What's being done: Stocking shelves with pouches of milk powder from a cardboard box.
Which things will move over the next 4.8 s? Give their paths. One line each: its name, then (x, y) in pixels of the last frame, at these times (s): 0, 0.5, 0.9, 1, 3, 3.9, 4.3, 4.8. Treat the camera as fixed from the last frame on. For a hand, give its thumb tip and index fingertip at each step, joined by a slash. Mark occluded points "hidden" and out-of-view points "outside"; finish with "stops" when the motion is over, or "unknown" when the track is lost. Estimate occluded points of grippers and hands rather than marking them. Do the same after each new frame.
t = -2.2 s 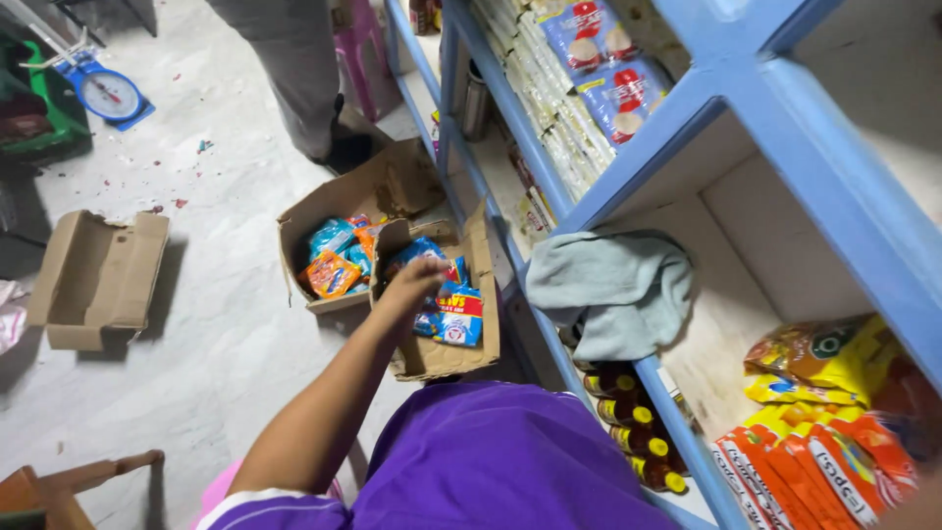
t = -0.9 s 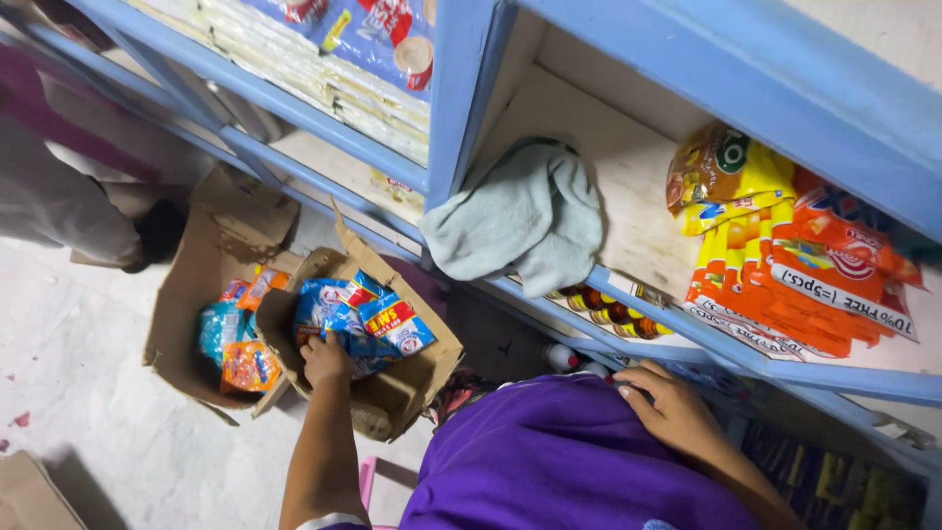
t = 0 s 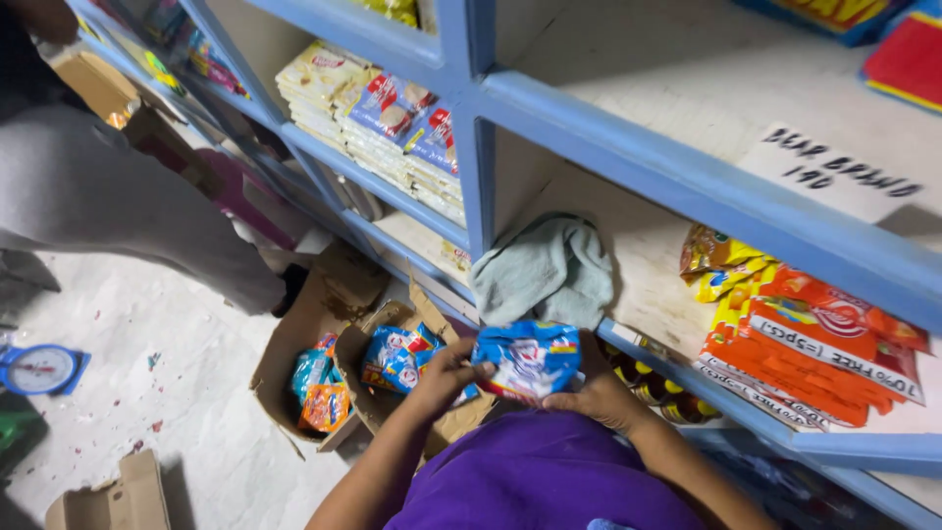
blue Bear Brand milk pouch with SAVE band: (527, 364) (594, 387) (611, 395) (611, 394) (696, 451) (860, 420) outside outside
left hand: (490, 367)/(493, 357) (559, 360)/(558, 337) (579, 352)/(576, 354) (577, 350)/(574, 352) (659, 425)/(652, 413) (791, 446)/(863, 368) (909, 87)/outside outside
right hand: (547, 404)/(553, 339) (614, 409)/(600, 358) (630, 421)/(615, 374) (630, 423)/(619, 370) unknown

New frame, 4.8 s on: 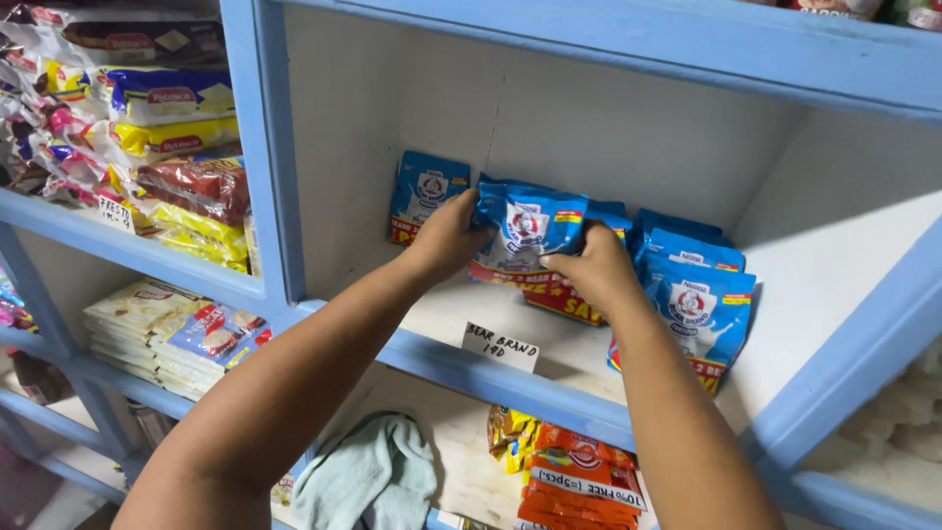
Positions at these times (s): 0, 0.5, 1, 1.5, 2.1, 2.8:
blue Bear Brand milk pouch with SAVE band: (525, 236) (502, 236) (507, 231) (506, 230) stops
left hand: (493, 232)/(485, 199) (473, 231)/(464, 198) (472, 238)/(470, 196) (472, 237)/(476, 190) (457, 240)/(479, 209) (458, 243)/(478, 216)
right hand: (546, 257)/(561, 240) (511, 242)/(521, 234) (518, 237)/(543, 209) (525, 237)/(551, 188) (512, 256)/(503, 217) (567, 254)/(577, 252)

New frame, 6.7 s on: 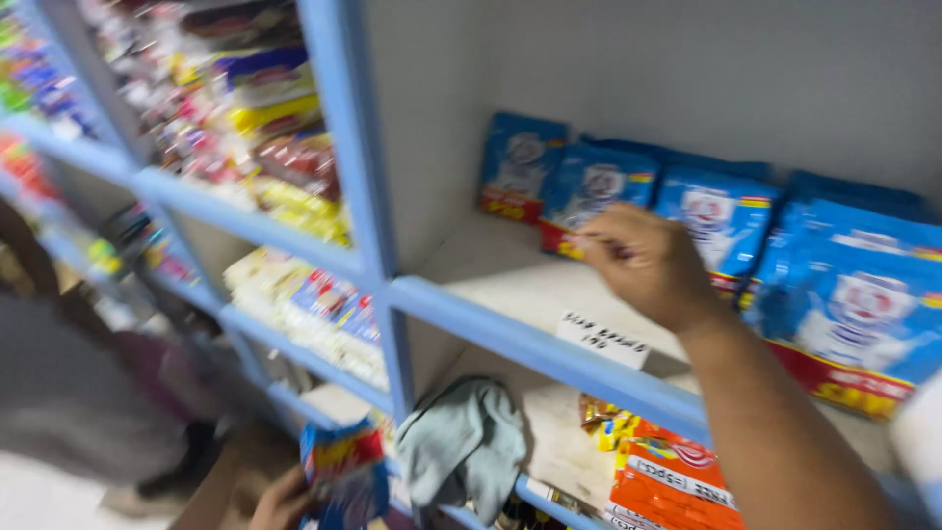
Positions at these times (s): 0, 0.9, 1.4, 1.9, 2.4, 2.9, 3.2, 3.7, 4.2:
blue Bear Brand milk pouch with SAVE band: (346, 474) (509, 320) (634, 193) (651, 178) (647, 189) (629, 251) (644, 242) (652, 226) (622, 263)
left hand: (319, 486)/(328, 461) (468, 354)/(481, 314) (511, 256)/(514, 235) (613, 254)/(593, 205) (577, 206)/(577, 158) (602, 220)/(613, 185) (607, 197)/(601, 179) (617, 170)/(614, 155) (595, 214)/(585, 185)
right hand: (583, 241)/(587, 236) (559, 256)/(548, 267) (753, 154)/(736, 151) (776, 158)/(766, 142) (725, 171)/(762, 101) (642, 209)/(640, 196) (668, 187)/(672, 186) (697, 156)/(697, 163) (656, 197)/(683, 153)

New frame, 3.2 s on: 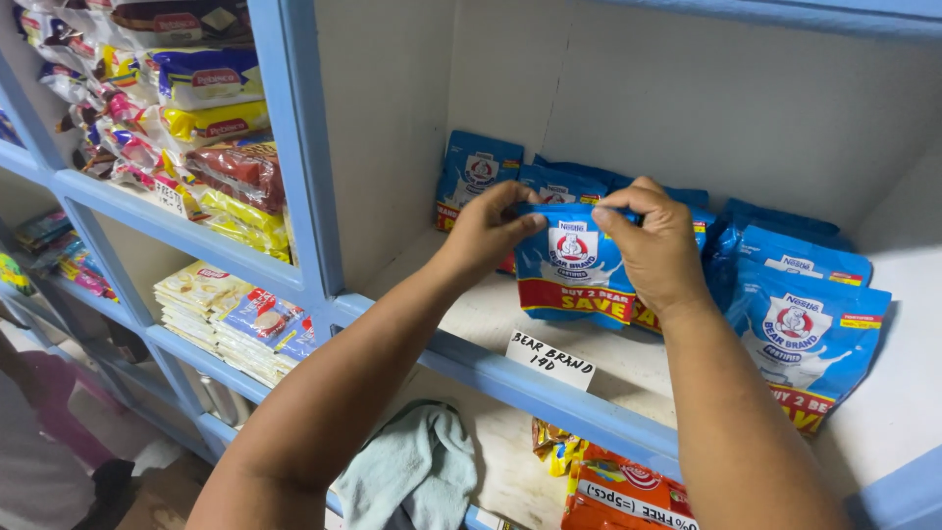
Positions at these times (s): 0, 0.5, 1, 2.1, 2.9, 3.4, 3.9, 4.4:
blue Bear Brand milk pouch with SAVE band: (575, 265) (579, 250) (559, 285) (543, 258) (474, 220) (466, 222) (465, 227) (467, 213)
left hand: (543, 222)/(538, 205) (548, 198)/(547, 184) (534, 238)/(527, 211) (521, 253)/(501, 210) (447, 209)/(438, 179) (436, 213)/(425, 184) (436, 224)/(416, 188) (439, 233)/(449, 211)
right hand: (595, 215)/(598, 214) (615, 187)/(615, 194) (587, 224)/(612, 185) (563, 259)/(563, 237) (541, 270)/(535, 245) (535, 282)/(531, 253) (493, 205)/(496, 179) (497, 185)/(503, 177)

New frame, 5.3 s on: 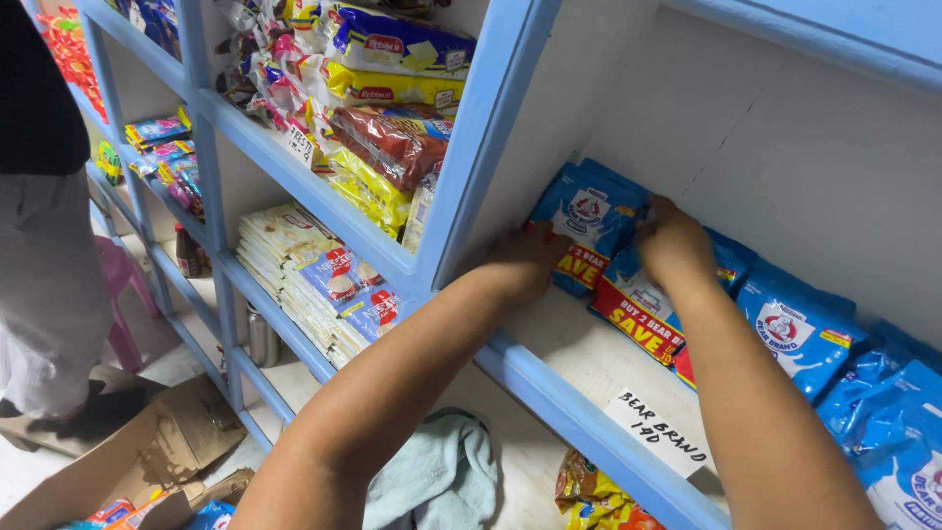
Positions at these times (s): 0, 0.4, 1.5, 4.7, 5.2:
blue Bear Brand milk pouch with SAVE band: (584, 228) (587, 225) (583, 224) (634, 237) (634, 237)
left hand: (546, 277)/(570, 243) (543, 280)/(566, 245) (541, 280)/(561, 246) outside/(380, 514) outside
right hand: (647, 221)/(650, 198) (648, 205)/(651, 204) (649, 178)/(651, 177) outside outside

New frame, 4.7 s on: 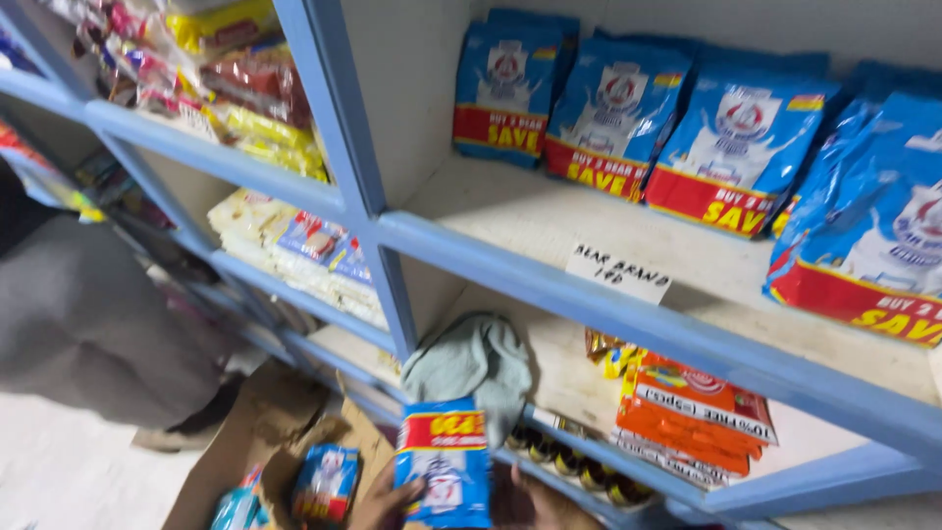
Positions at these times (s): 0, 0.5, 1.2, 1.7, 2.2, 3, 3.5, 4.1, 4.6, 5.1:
blue Bear Brand milk pouch with P30 band: (445, 464) (528, 507) (571, 509) (565, 511) (554, 466) (562, 503) (566, 516) (558, 511) (550, 498) (583, 510)
left hand: (420, 484)/(424, 454) (499, 507)/(499, 463) (551, 469)/(551, 441) (544, 473)/(548, 459) (505, 475)/(509, 436) (516, 493)/(526, 467) (519, 478)/(531, 459) (506, 457)/(506, 456) (532, 493)/(538, 485) (540, 473)/(551, 456)
right hand: (508, 498)/(472, 483) (553, 494)/(541, 460) (619, 479)/(600, 450) (609, 459)/(604, 463) (639, 458)/(630, 439) (635, 472)/(631, 462) (649, 485)/(615, 456) (632, 496)/(620, 469) (633, 518)/(626, 481) (607, 485)/(605, 484)

